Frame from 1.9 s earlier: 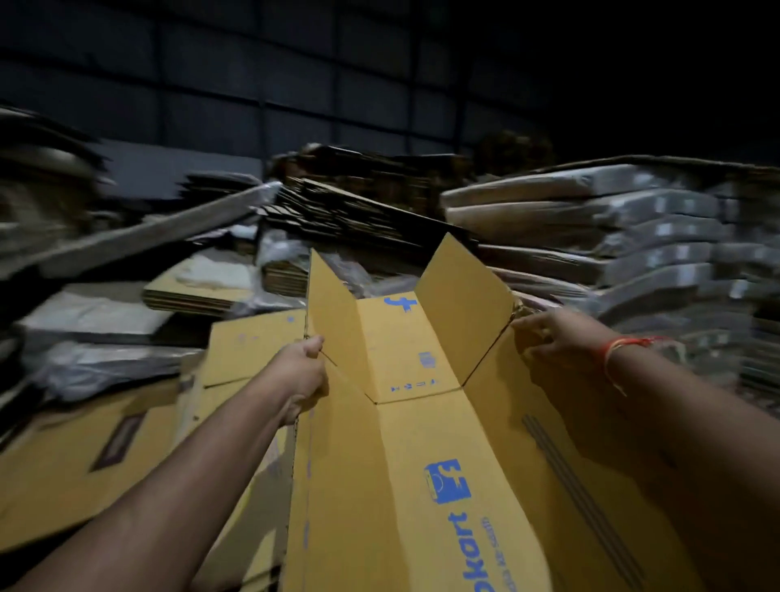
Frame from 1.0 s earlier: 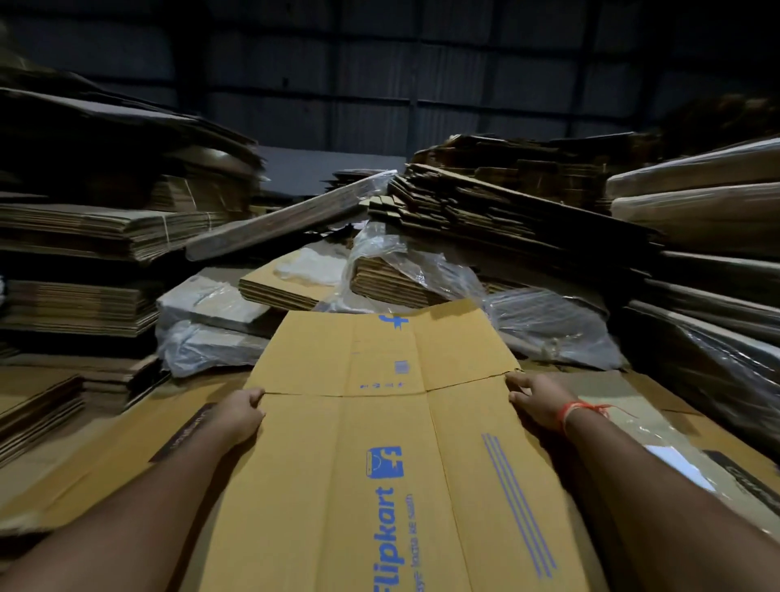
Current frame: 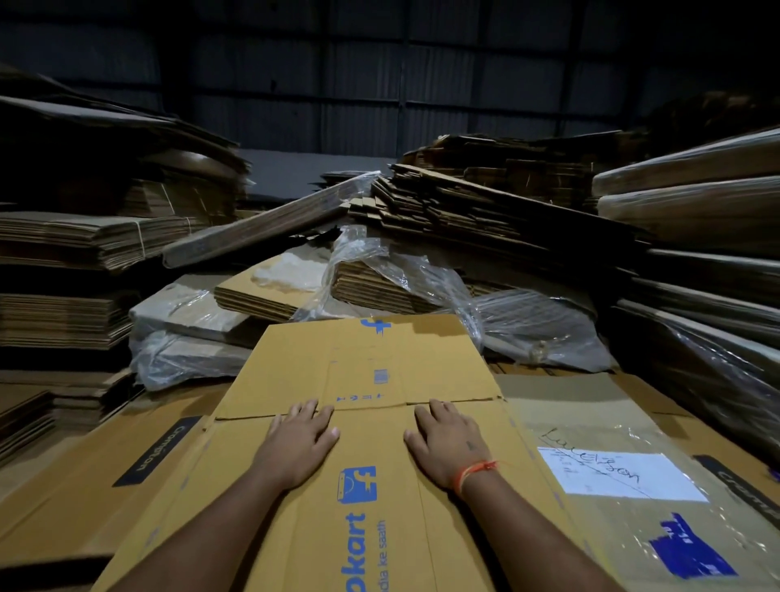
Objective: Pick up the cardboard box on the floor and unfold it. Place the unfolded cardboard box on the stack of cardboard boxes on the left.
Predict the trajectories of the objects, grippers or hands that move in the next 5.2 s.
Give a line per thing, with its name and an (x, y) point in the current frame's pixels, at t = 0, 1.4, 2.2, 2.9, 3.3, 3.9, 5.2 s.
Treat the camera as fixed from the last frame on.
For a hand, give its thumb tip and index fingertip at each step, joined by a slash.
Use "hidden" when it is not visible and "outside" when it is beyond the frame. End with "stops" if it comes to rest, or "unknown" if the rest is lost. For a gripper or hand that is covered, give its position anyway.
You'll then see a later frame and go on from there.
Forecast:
brown Flipkart cardboard box: (361, 466) outside hidden hidden hidden hidden hidden

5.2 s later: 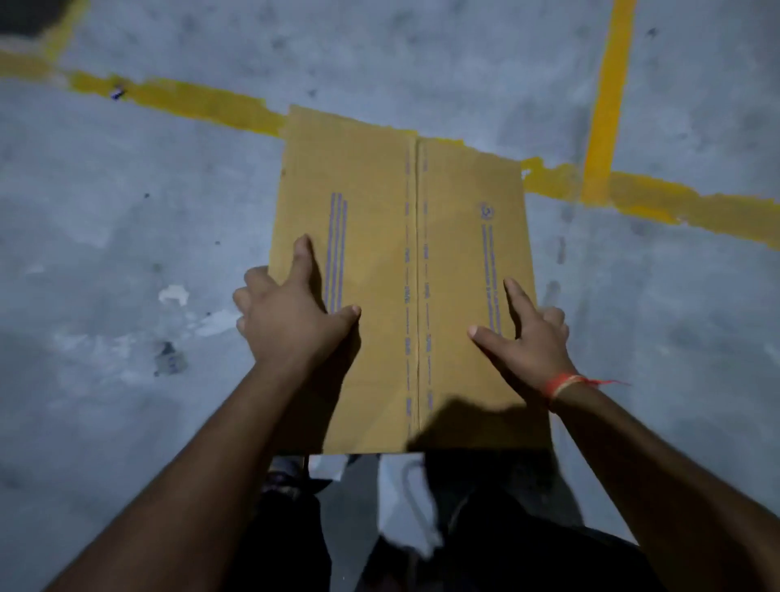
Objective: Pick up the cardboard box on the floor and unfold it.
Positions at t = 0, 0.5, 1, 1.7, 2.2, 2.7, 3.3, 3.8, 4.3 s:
taped brown Flipkart cardboard box: (412, 290) (293, 420) (292, 395) (370, 413) (416, 422) (392, 382) (422, 367) (382, 350) (425, 366)
left hand: (357, 304)/(297, 232) (244, 458)/(144, 366) (265, 417)/(218, 332) (438, 411)/(396, 323) (407, 436)/(350, 346) (484, 451)/(428, 351) (376, 372)/(336, 334) (342, 350)/(329, 328) (359, 366)/(349, 331)
right hand: (473, 325)/(513, 275) (390, 421)/(439, 341) (389, 385)/(424, 348) (447, 323)/(449, 295) (434, 414)/(465, 315) (475, 335)/(506, 295) (558, 391)/(564, 313) (375, 365)/(370, 341) (503, 369)/(516, 348)

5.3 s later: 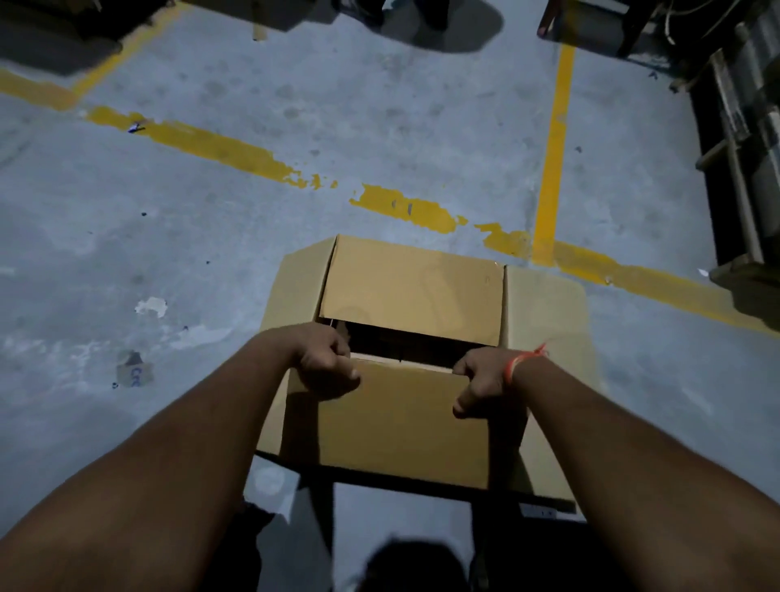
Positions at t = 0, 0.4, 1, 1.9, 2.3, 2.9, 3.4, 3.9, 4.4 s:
taped brown Flipkart cardboard box: (408, 366) (409, 403) (403, 404) (422, 357) (419, 366) (431, 348) (364, 334) (338, 321) (372, 277)
left hand: (356, 377)/(336, 378) (309, 439)/(329, 431) outside/(358, 527) (377, 284)/(374, 289) (367, 284)/(369, 221) (323, 330)/(342, 280) (137, 347)/(152, 246) (128, 344)/(109, 244) (150, 296)/(154, 205)
right hand: (460, 413)/(461, 400) (465, 473)/(456, 453) outside/(383, 520) (491, 315)/(493, 311) (475, 292)/(482, 263) (411, 370)/(402, 324) (255, 486)/(282, 452) (228, 293)/(233, 274) (240, 231)/(263, 182)

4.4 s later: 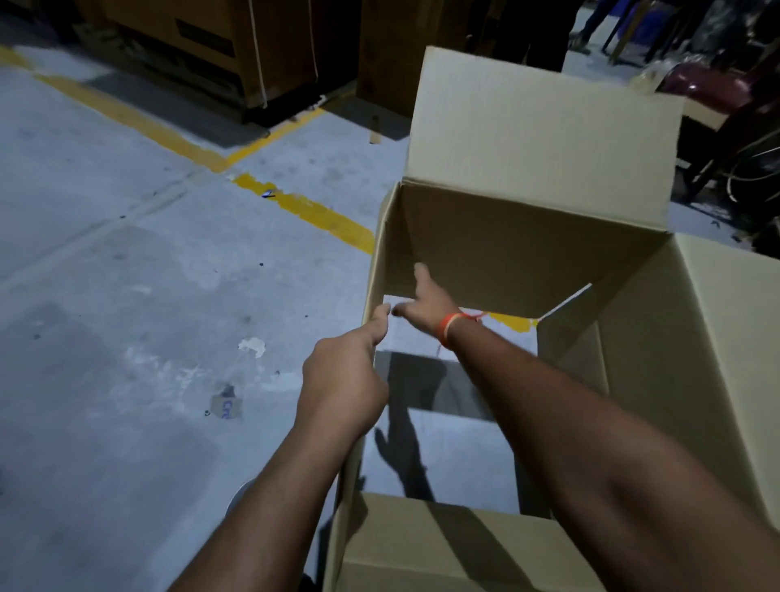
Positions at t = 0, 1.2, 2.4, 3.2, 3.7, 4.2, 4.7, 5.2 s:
taped brown Flipkart cardboard box: (524, 378) (510, 478) (507, 427) (495, 425) (464, 422) (483, 406) (501, 414) (486, 420)
left hand: (364, 361)/(384, 292) (382, 543)/(337, 464) (382, 440)/(377, 383) (443, 417)/(446, 338) (359, 432)/(353, 447) (362, 371)/(367, 377) (474, 347)/(440, 323) (408, 388)/(416, 339)
right hand: (395, 310)/(415, 273) outside/(498, 583) (708, 498)/(719, 487) (683, 511)/(627, 444) (663, 512)/(635, 449) (636, 540)/(672, 427) (517, 584)/(484, 461) (513, 553)/(506, 472)

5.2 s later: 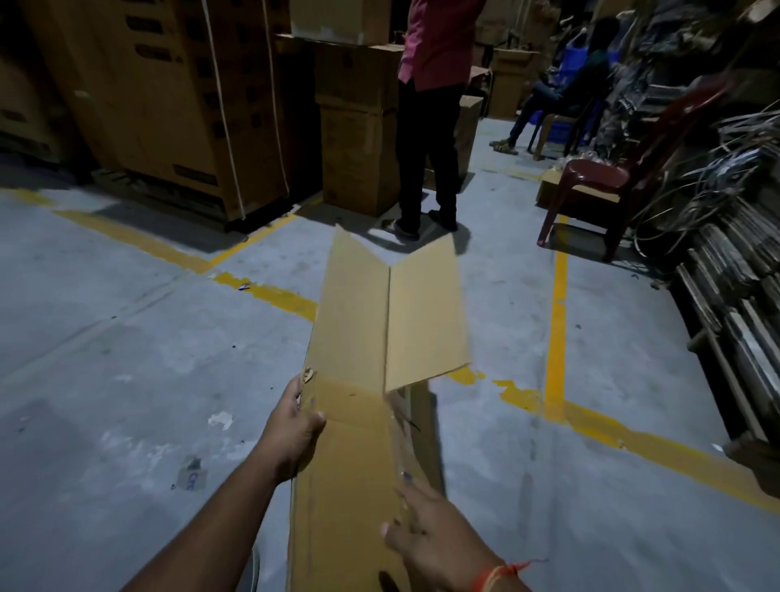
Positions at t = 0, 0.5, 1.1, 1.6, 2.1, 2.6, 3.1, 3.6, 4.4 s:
taped brown Flipkart cardboard box: (372, 433) (337, 517) (341, 526) (344, 514) (256, 357) outside hidden hidden hidden
left hand: (319, 418)/(322, 379) (278, 478)/(270, 458) (275, 499)/(262, 465) (280, 493)/(270, 462) (165, 340)/(169, 319) outside unknown
right hand: (375, 523)/(390, 474) (397, 504)/(401, 494) (405, 479)/(431, 478) (416, 478)/(423, 452) (329, 306)/(330, 273) outside unknown

